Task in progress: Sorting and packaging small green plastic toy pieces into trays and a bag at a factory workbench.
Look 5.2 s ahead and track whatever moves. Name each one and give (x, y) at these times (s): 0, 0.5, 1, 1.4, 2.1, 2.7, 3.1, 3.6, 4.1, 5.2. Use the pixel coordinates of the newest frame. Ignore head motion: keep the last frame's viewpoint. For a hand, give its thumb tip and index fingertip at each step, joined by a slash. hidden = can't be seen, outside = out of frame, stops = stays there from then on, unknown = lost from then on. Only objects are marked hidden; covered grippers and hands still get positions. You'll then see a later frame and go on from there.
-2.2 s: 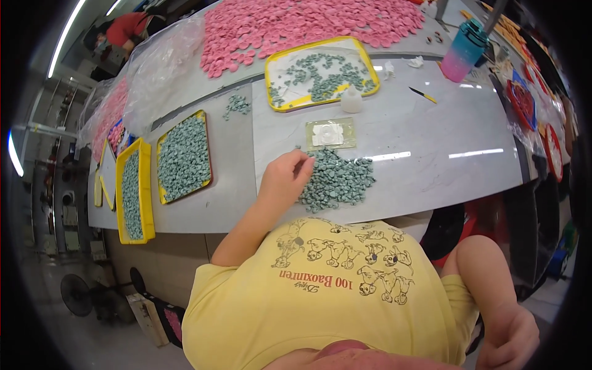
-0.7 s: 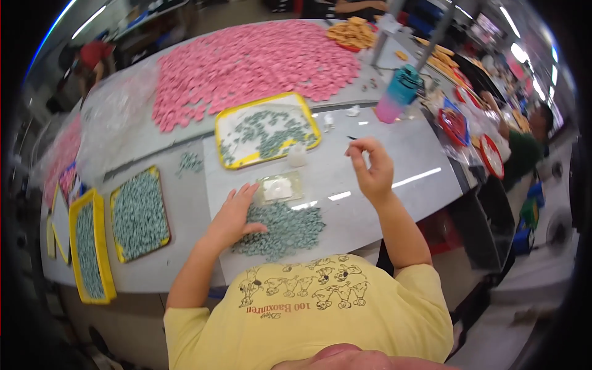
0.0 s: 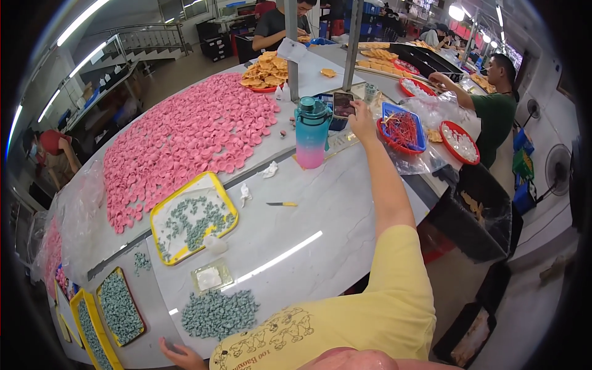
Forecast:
small white glue bottle: (216, 244) (216, 244) (216, 244) (216, 244) (216, 244) (216, 244) (216, 244) (216, 244) (216, 244) (292, 238)
small greenish plate with white glue: (212, 277) (212, 277) (212, 277) (212, 277) (212, 277) (212, 277) (212, 277) (212, 277) (212, 277) (220, 266)
left hand: (174, 346)/(161, 340) (182, 328)/(172, 324) (181, 330)/(172, 327) (174, 335)/(168, 328) (176, 358)/(176, 355) (181, 356)/(182, 353) (172, 359)/(171, 356) (164, 352)/(139, 336) (151, 360)/(129, 335) (156, 317)/(154, 309)
right hand: (352, 115)/(357, 101) (355, 97)/(358, 86) (366, 89)/(366, 87) (475, 207)/(457, 201) unknown

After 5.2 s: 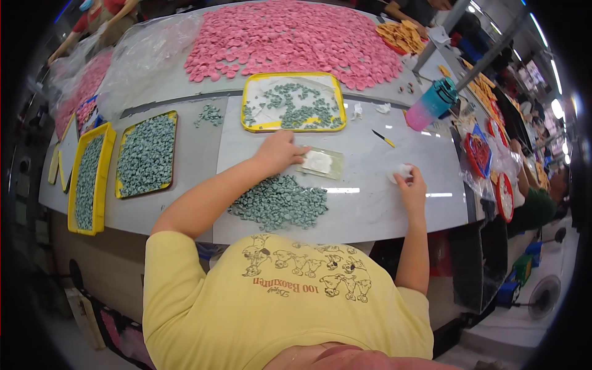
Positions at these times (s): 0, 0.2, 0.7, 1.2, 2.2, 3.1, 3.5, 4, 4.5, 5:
small white glue bottle: (401, 174) (412, 178) (401, 172) stops
small greenish plate with white glue: (320, 163) (344, 164) (346, 156) stops
large bunch of green plastic pieces: (279, 203) (279, 203) (279, 203) (279, 203) (278, 179) (229, 145) (136, 141) (136, 154) hidden hidden
left hand: (301, 160)/(308, 150) (326, 165)/(333, 153) (322, 158)/(327, 150) (228, 164)/(223, 161) (205, 175)/(198, 148) (112, 150)/(119, 145) (79, 144)/(85, 142) (85, 159)/(86, 150) (121, 166)/(120, 152) (207, 182)/(216, 143)
right hand: (395, 176)/(404, 166) (405, 182)/(416, 174) (333, 209)/(340, 180) (296, 196)/(299, 172) (203, 172)/(201, 154) (125, 139)/(125, 141) (82, 140)/(84, 141) (88, 173)/(83, 151) (158, 167)/(160, 127) (211, 211)/(217, 173)

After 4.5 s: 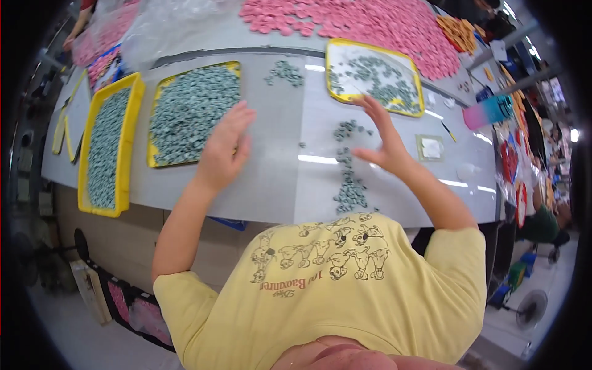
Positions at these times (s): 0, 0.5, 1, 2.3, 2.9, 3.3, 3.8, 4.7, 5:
handful of green plastic pieces: (350, 185) (358, 191) (356, 156) hidden (362, 124) hidden hidden hidden hidden
left hand: (246, 141)/(252, 116) (374, 176)/(393, 133) (377, 191)/(385, 139) (404, 202)/(405, 196) (361, 184)/(361, 178) (347, 188)/(344, 181) (222, 170)/(217, 172) (192, 138)/(184, 134) (197, 159)/(193, 154)
right hand: (347, 157)/(361, 97) (375, 211)/(396, 169) (383, 182)/(395, 135) (413, 206)/(419, 201) (372, 110)/(369, 126) (197, 97)/(206, 107) (160, 123)/(160, 118) (370, 170)/(388, 127) (351, 151)/(356, 117)

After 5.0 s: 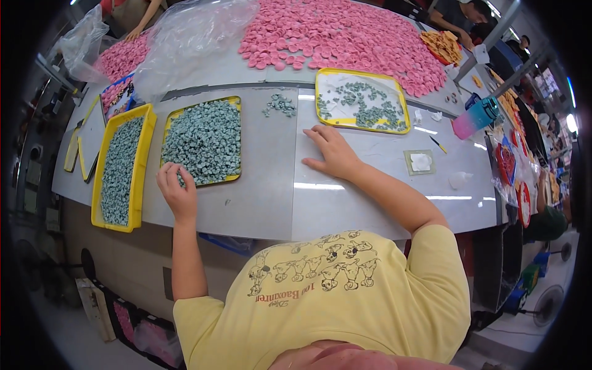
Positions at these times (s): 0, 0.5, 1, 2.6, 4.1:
left hand: (181, 169)/(178, 165) (187, 176)/(187, 173) (299, 169)/(302, 161) (116, 199)/(110, 194) (150, 185)/(150, 182)
right hand: (308, 161)/(310, 131) (311, 145)/(319, 143) (349, 102)/(351, 108) (176, 104)/(177, 102) (223, 118)/(226, 126)

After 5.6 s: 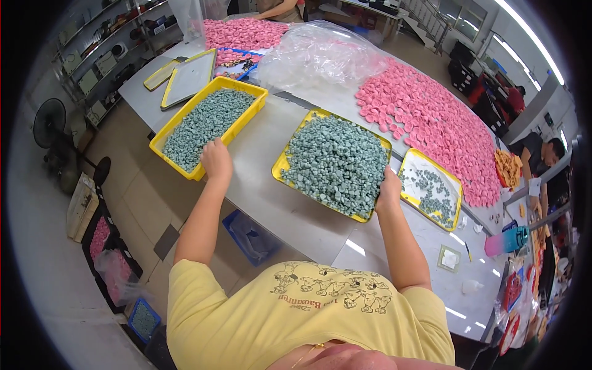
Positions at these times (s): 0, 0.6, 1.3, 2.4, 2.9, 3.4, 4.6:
shallow yellow tray with red underside: (333, 165) (340, 136) (302, 133) (314, 135) (332, 129) (326, 126) (419, 201)
deep yellow bin of green pieces: (209, 127) (244, 148) (271, 158) stops
left hand: (221, 144)/(220, 144) (277, 183)/(290, 171) (223, 123)/(226, 123) (246, 148)/(241, 144) (264, 157)/(252, 143) (280, 157)/(269, 141) (299, 135)/(292, 117)
right hand: (388, 166)/(376, 162) (411, 123)/(395, 123) (362, 90)/(351, 98) (345, 100)/(339, 97) (351, 87)/(347, 84) (331, 93)/(331, 87) (467, 213)/(469, 202)

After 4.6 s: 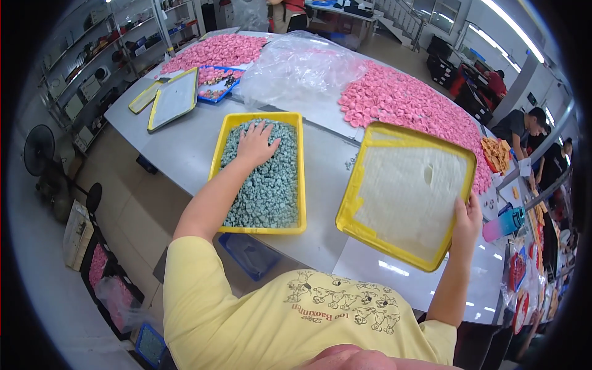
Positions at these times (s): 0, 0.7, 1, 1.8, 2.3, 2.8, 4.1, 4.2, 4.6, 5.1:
shallow yellow tray with red underside: (407, 194) (414, 223) (411, 223) (411, 223) (413, 224) (412, 226) (411, 226) (410, 226) (406, 226) (411, 225)
left hand: (279, 142)/(271, 125) (265, 132)/(250, 120) (276, 128)/(261, 116) (286, 188)/(287, 169) (254, 193)/(249, 170) (286, 153)/(272, 134) (240, 159)/(236, 147) (237, 172)/(233, 158) (243, 210)/(242, 189) (301, 210)/(297, 184)
right hand: (459, 199)/(459, 188) (449, 239)/(447, 231) stops

